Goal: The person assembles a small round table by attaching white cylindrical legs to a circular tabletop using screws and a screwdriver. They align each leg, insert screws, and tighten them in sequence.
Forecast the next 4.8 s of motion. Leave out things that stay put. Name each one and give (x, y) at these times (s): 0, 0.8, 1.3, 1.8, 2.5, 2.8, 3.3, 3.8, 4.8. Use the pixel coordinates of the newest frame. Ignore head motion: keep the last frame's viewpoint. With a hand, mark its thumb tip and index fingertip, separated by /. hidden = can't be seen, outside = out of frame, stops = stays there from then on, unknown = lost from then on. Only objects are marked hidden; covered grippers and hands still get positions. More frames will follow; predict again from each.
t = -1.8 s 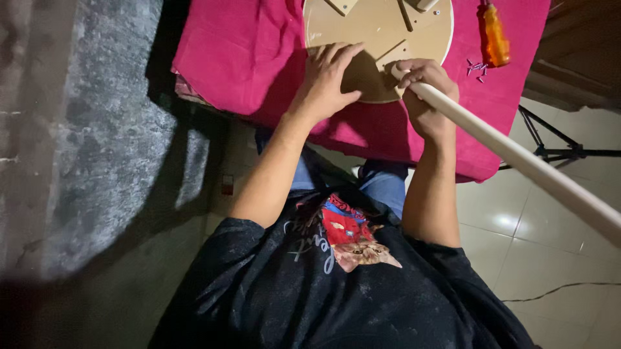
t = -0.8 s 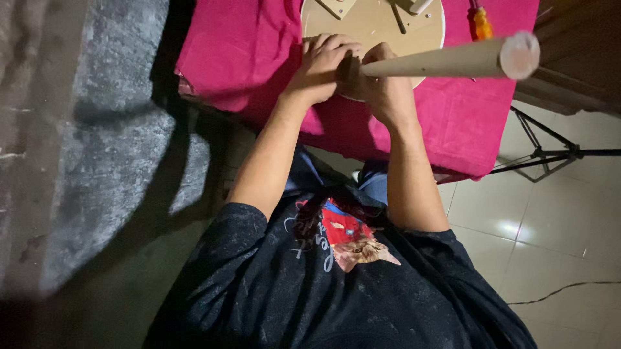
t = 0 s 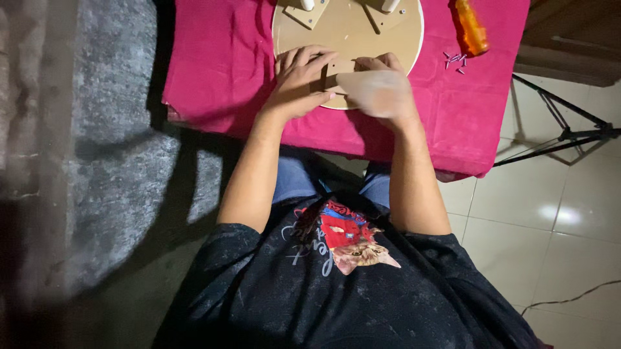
white table leg with mounting plate: (361, 87) (426, 72) (414, 84) (390, 62) (317, 92) (308, 96) (313, 88) (334, 78) (345, 72)
left hand: (328, 99)/(331, 56) (324, 86)/(320, 43) (328, 91)/(325, 47) (327, 91)/(328, 55) (343, 103)/(339, 65) (341, 104)/(339, 64) (336, 103)/(336, 67) (334, 105)/(330, 69) (332, 103)/(335, 66)
right hand: (350, 100)/(353, 72) (357, 90)/(364, 59) (351, 89)/(352, 58) (352, 95)/(355, 58) (344, 103)/(350, 60) (343, 106)/(350, 60) (353, 99)/(361, 61) (434, 60)/(441, 54) (367, 65)/(369, 58)

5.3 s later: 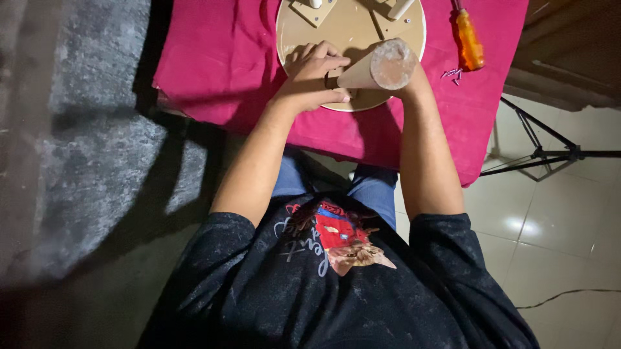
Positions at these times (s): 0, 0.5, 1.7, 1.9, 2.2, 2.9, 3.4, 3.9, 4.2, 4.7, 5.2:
white table leg with mounting plate: (364, 74) (362, 77) (357, 77) (356, 72) (352, 71) (339, 66) (350, 61) (355, 63) (356, 67) (355, 68) (354, 76)
left hand: (344, 102)/(348, 63) (345, 103)/(347, 65) (350, 105)/(349, 72) (349, 105)/(348, 72) (349, 104)/(345, 64) (348, 102)/(339, 52) (347, 105)/(343, 77) stops
right hand: (370, 68)/(370, 60) (372, 56)/(369, 56) (372, 68)/(371, 62) (370, 69)/(369, 62) (382, 61)/(382, 58) (391, 53)/(393, 54) (369, 66)/(368, 63) (368, 75)/(370, 55) (371, 80)/(369, 59) (371, 80)/(367, 56) (359, 76)/(363, 60)

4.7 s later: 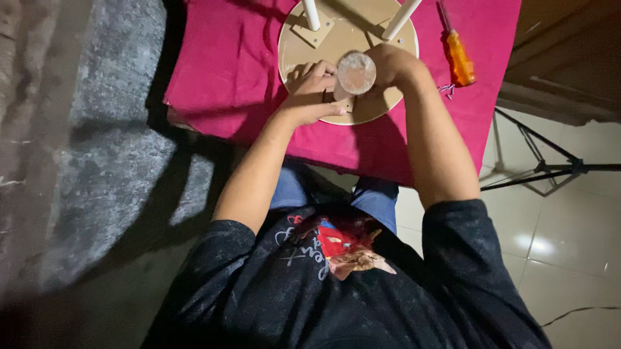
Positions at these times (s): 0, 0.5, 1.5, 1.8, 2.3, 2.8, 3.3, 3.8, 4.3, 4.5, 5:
white table leg with mounting plate: (349, 82) (349, 90) (333, 30) (334, 38) (324, 39) (326, 40) (324, 42) (347, 48) (349, 49) (350, 51) (325, 51)
small metal screw: hidden hidden hidden hidden (352, 67) (349, 75) hidden hidden hidden (349, 78) (346, 81)
left hand: (342, 115)/(343, 91) (338, 117)/(342, 89) (339, 91)/(337, 65) (343, 103)/(343, 77) (345, 97)/(347, 62) (342, 102)/(346, 65) (342, 96)/(347, 71) (345, 93)/(335, 79) (345, 97)/(332, 80) (345, 100)/(345, 86) (341, 108)/(344, 75)
right hand: (367, 95)/(363, 72) (354, 90)/(357, 75) (357, 62)/(356, 56) (355, 75)/(355, 67) (355, 68)/(360, 65) (351, 75)/(359, 79) (350, 75)/(354, 78) (351, 80)/(357, 81) (352, 80)/(360, 81) (350, 80)/(360, 80) (351, 81)/(364, 88)

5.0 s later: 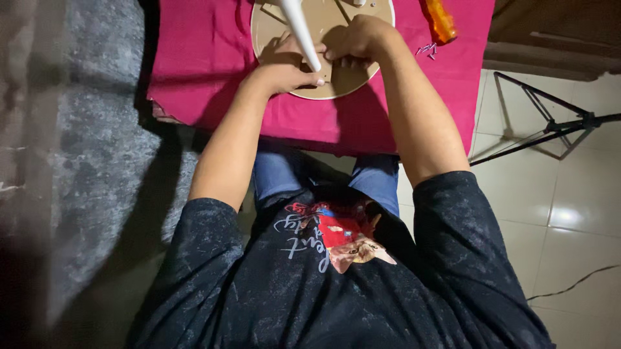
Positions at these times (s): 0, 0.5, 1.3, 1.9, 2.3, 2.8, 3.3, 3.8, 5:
white table leg with mounting plate: (298, 25) (335, 61) (285, 25) (311, 22) (336, 27) (345, 34) (344, 33) (310, 51) (298, 54)
right hand: (330, 55)/(344, 60) (333, 56)/(344, 64) (334, 52)/(344, 61) (332, 50)/(341, 46) (330, 53)/(333, 46) (337, 72)/(336, 68) (336, 69)/(335, 62) (335, 57)/(337, 49) (332, 61)/(340, 50)

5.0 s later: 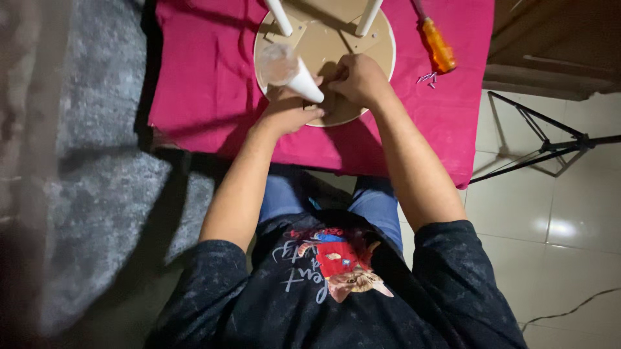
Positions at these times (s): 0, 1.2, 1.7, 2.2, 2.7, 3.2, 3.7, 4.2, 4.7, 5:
white table leg with mounting plate: (298, 80) (308, 83) (286, 81) (292, 80) (294, 82) (303, 71) (308, 66) (313, 67) stops
right hand: (332, 88)/(340, 76) (330, 87)/(336, 80) (333, 89)/(336, 81) (335, 91)/(339, 87) (337, 93)/(344, 93) (339, 86)/(342, 84) (337, 88)/(339, 81) (342, 94)/(337, 89) (410, 57)/(409, 50) (440, 57)/(452, 51)

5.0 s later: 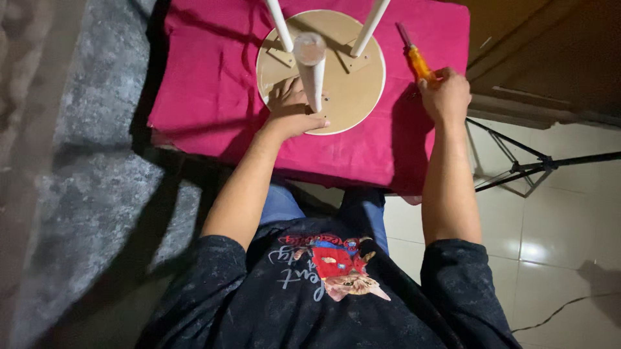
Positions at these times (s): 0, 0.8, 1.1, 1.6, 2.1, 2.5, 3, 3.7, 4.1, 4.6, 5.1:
white table leg with mounting plate: (312, 78) (319, 91) (324, 84) (327, 87) (334, 86) (333, 86) (329, 89) (325, 86) (315, 85) (318, 89) (323, 96)
orange-handled screwdriver: (416, 60) (375, 79) (343, 87) (339, 90) (343, 89) (340, 93) (340, 90) (330, 92) (325, 93) hidden hidden
right hand: (425, 80)/(436, 76) (404, 75)/(416, 68) (362, 82)/(374, 71) (354, 83)/(368, 73) (356, 78)/(368, 62) (353, 78)/(364, 60) (355, 75)/(370, 62) (345, 82)/(346, 67) (325, 67)/(334, 52) (346, 66)/(348, 46) (319, 73)/(325, 29)

